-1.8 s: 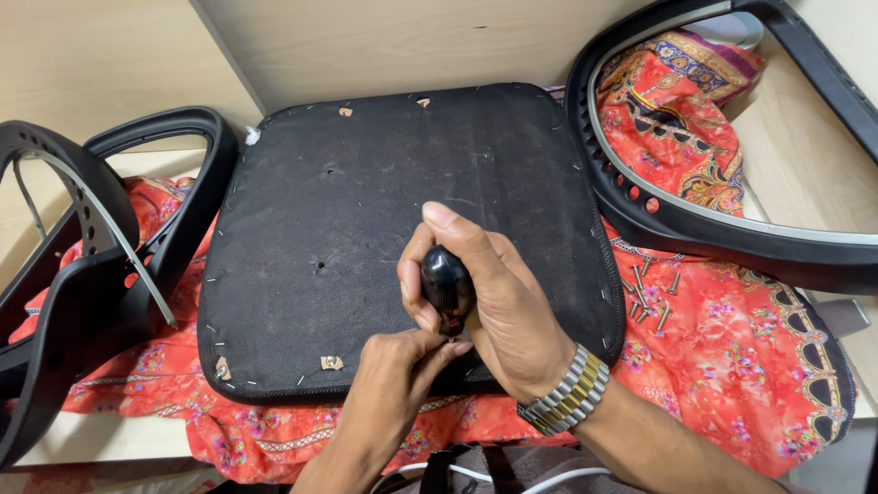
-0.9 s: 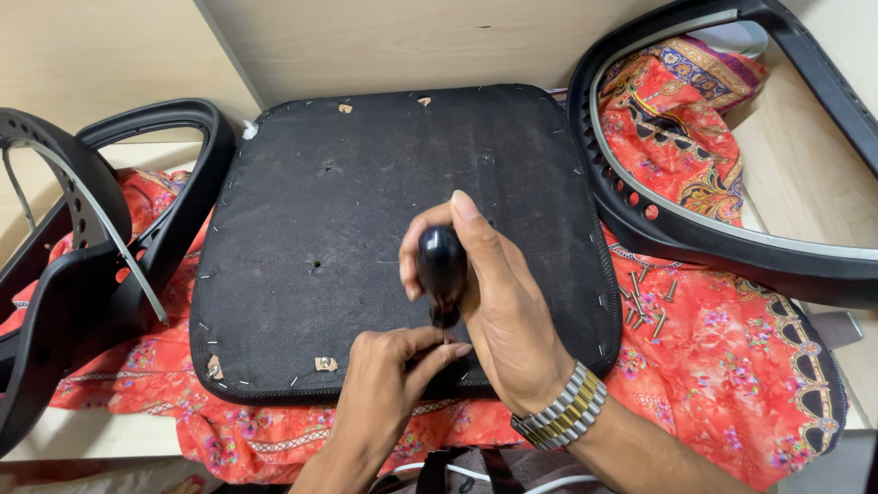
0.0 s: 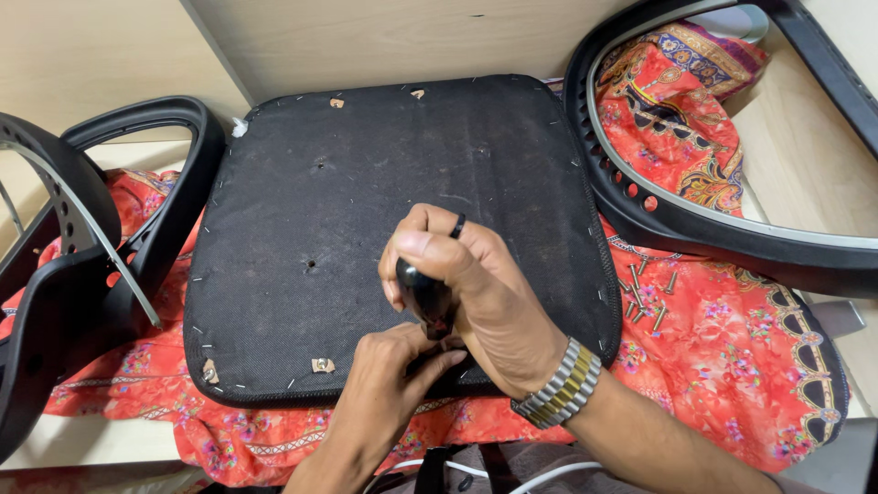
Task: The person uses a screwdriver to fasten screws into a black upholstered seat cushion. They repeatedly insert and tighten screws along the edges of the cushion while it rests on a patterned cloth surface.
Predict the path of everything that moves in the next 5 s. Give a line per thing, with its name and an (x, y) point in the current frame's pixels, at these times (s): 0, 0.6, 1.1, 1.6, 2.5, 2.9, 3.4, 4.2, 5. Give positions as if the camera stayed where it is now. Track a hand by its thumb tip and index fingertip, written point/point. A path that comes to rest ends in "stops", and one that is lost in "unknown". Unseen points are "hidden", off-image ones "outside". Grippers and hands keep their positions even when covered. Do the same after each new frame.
black-handled screwdriver: (428, 295) (434, 292) (444, 300) (435, 287) (457, 283) (444, 278) (441, 289) (437, 288) (425, 310)
left hand: (458, 358)/(441, 352) (460, 350)/(450, 341) (453, 349)/(443, 347) (454, 342)/(444, 334) (458, 342)/(449, 331) (456, 336)/(444, 327) (447, 338)/(440, 344) (456, 334)/(444, 326) (447, 344)/(435, 347)
right hand: (412, 234)/(407, 271) (424, 222)/(400, 263) (424, 224)/(415, 299) (429, 223)/(412, 237) (445, 220)/(439, 268) (436, 210)/(428, 229) (427, 217)/(415, 272) (436, 232)/(422, 238) (428, 257)/(407, 291)

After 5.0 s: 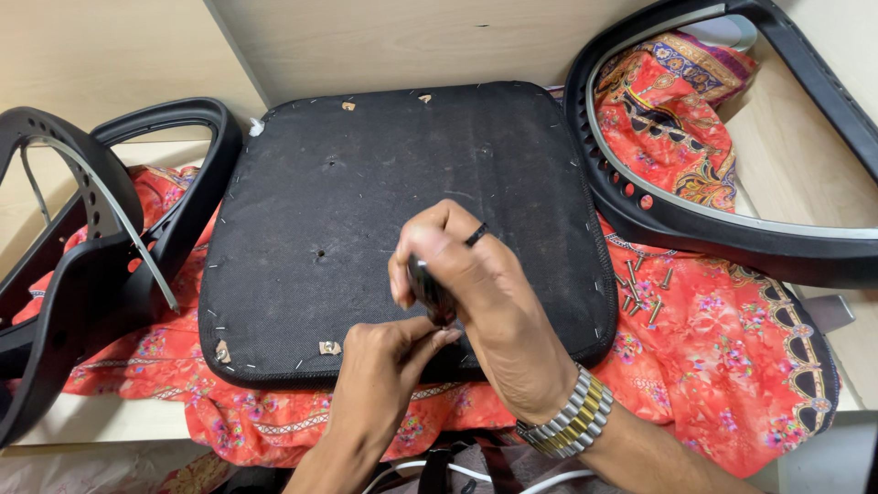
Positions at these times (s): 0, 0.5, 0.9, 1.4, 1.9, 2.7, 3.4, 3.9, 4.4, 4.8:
black-handled screwdriver: (432, 291) (446, 292) (440, 300) (444, 275) (446, 275) (439, 270) (464, 279) (450, 252) (453, 258) (468, 268)
left hand: (451, 334)/(440, 338) (451, 343)/(446, 330) (452, 343)/(444, 340) (454, 337)/(443, 328) (457, 338)/(454, 326) stops
right hand: (436, 240)/(415, 274) (431, 231)/(423, 283) (424, 235)/(413, 306) (430, 232)/(405, 256) (449, 201)/(414, 267) (441, 217)/(427, 237) (481, 195)/(431, 258) (482, 182)/(434, 209) (466, 195)/(420, 220) (479, 181)/(429, 255)

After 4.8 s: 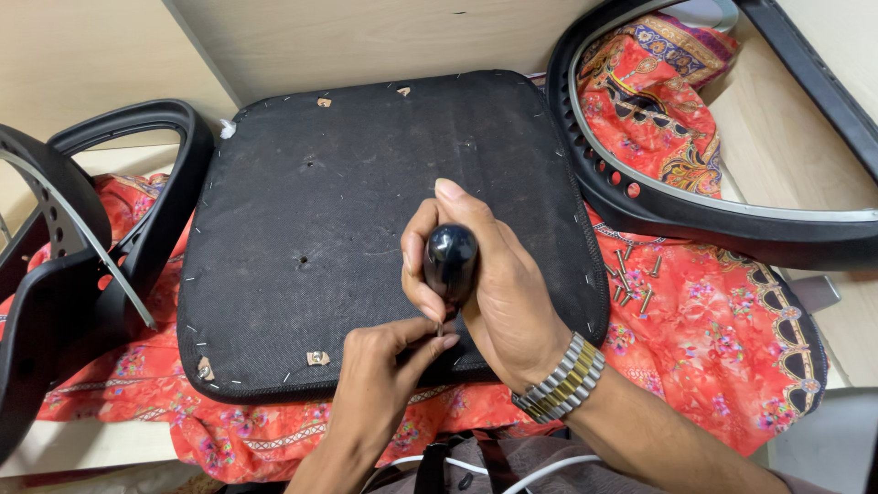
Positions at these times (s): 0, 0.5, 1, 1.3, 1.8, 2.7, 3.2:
black-handled screwdriver: (450, 269) (427, 256) (428, 263) (432, 255) (431, 259) (439, 253) (437, 268)
right hand: (457, 179)/(409, 257) (453, 195)/(395, 223) (445, 204)/(394, 247) (464, 179)/(392, 234) (449, 195)/(398, 228) (458, 190)/(408, 223) (462, 198)/(411, 236)

